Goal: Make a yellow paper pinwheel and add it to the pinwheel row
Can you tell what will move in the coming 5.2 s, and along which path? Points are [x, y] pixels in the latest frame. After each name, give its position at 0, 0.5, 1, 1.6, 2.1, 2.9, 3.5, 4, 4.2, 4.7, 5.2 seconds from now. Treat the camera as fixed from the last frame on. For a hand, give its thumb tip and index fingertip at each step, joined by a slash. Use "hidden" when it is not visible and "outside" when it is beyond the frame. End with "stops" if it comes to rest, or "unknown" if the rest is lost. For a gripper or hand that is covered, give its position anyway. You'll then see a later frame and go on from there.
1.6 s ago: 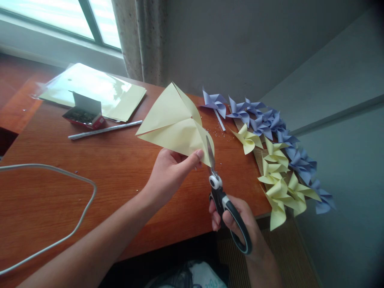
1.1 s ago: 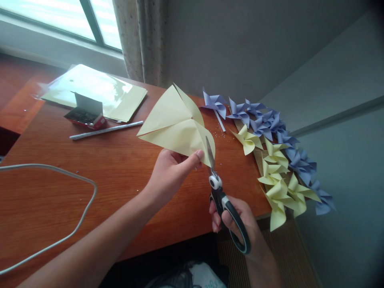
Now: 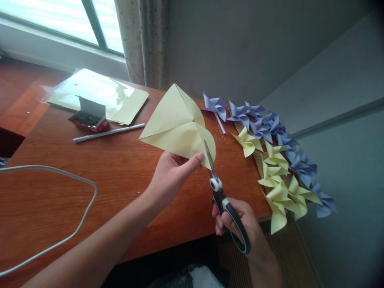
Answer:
yellow paper square: [181, 126] [181, 123] [183, 131] [190, 136] [189, 135] [189, 134] [189, 132] [187, 131] [189, 131] stops
left hand: [208, 156]/[203, 162] [205, 155]/[202, 163] [203, 152]/[201, 153] [208, 157]/[206, 156] [208, 157]/[206, 156] [207, 156]/[205, 154] [207, 156]/[205, 158] [207, 156]/[204, 159] [207, 157]/[206, 157] stops
right hand: [221, 214]/[214, 219] [219, 214]/[214, 220] [226, 217]/[213, 219] [225, 211]/[212, 215] [222, 208]/[211, 215] [221, 208]/[210, 215] [222, 208]/[212, 216] [220, 208]/[210, 216] [218, 211]/[208, 216] [220, 211]/[208, 218] [218, 208]/[206, 215]

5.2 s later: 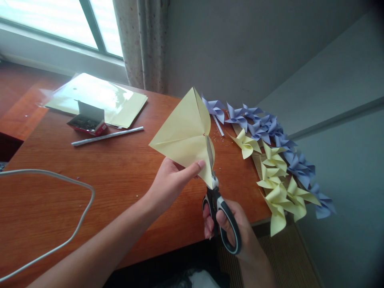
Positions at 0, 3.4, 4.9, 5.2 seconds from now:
yellow paper square: [189, 135] [215, 157] [192, 146] [192, 145]
left hand: [207, 161]/[206, 158] [222, 178]/[222, 166] [203, 157]/[204, 164] [203, 157]/[204, 163]

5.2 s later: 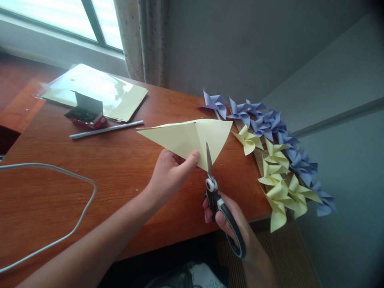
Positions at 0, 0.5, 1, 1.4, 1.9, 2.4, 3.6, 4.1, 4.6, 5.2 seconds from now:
right hand: [215, 214]/[206, 209] [216, 215]/[206, 210] [214, 213]/[205, 208] [214, 214]/[204, 208] [214, 214]/[205, 209] [213, 214]/[206, 211] [210, 212]/[207, 213] [211, 209]/[209, 214] [211, 209]/[210, 214] [211, 209]/[212, 216]

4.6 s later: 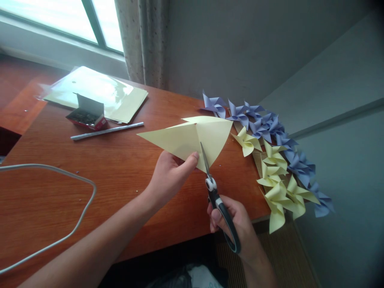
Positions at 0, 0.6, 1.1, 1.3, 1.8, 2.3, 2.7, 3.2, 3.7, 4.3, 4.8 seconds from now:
yellow paper square: [192, 139] [191, 140] [192, 142] [192, 142] [196, 148] [199, 150] stops
left hand: [202, 152]/[203, 158] [202, 153]/[203, 156] [203, 154]/[203, 155] [199, 150]/[201, 148] [203, 154]/[206, 152] [207, 158]/[208, 155] [204, 157]/[204, 161] [209, 159]/[207, 162] [207, 160]/[207, 160] stops

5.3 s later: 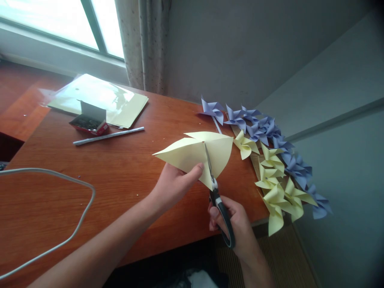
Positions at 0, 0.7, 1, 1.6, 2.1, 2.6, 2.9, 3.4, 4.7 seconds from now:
yellow paper square: [199, 154] [200, 153] [178, 134] [174, 133] [179, 136] [185, 140] [186, 142] [191, 147] [206, 173]
black and white scissors: [214, 186] [213, 187] [207, 190] [210, 162] stops
left hand: [206, 163]/[206, 162] [206, 162]/[206, 162] [185, 143]/[185, 147] [180, 140]/[177, 141] [185, 143]/[182, 142] [188, 147]/[186, 149] [190, 147]/[188, 151] [194, 151]/[193, 154] [201, 164]/[202, 157]
right hand: [208, 207]/[209, 214] [207, 214]/[207, 216] [200, 213]/[206, 216] [217, 180]/[217, 176] [216, 178]/[218, 171] [217, 179]/[219, 172] [217, 180]/[218, 172] [218, 172]/[217, 163] [224, 156]/[222, 152]

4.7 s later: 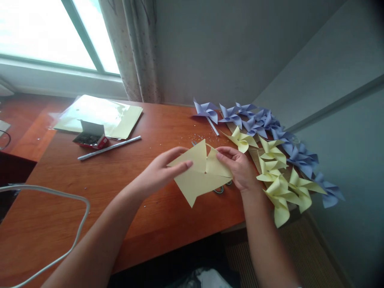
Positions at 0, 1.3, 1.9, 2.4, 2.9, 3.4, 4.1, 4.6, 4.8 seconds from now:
yellow paper square: [200, 173] [180, 188] [180, 192] [177, 193] [177, 195] [178, 194] stops
left hand: [192, 165]/[194, 158] [190, 160]/[191, 163] [192, 161]/[192, 163] [193, 161]/[192, 166] [194, 162]/[194, 166] stops
right hand: [216, 154]/[216, 150] [195, 156]/[191, 157] [197, 160]/[190, 160] [197, 161]/[191, 162] [198, 164]/[190, 164] [198, 164]/[190, 166] [199, 164]/[193, 163] [194, 160]/[194, 162] [195, 161]/[194, 162]

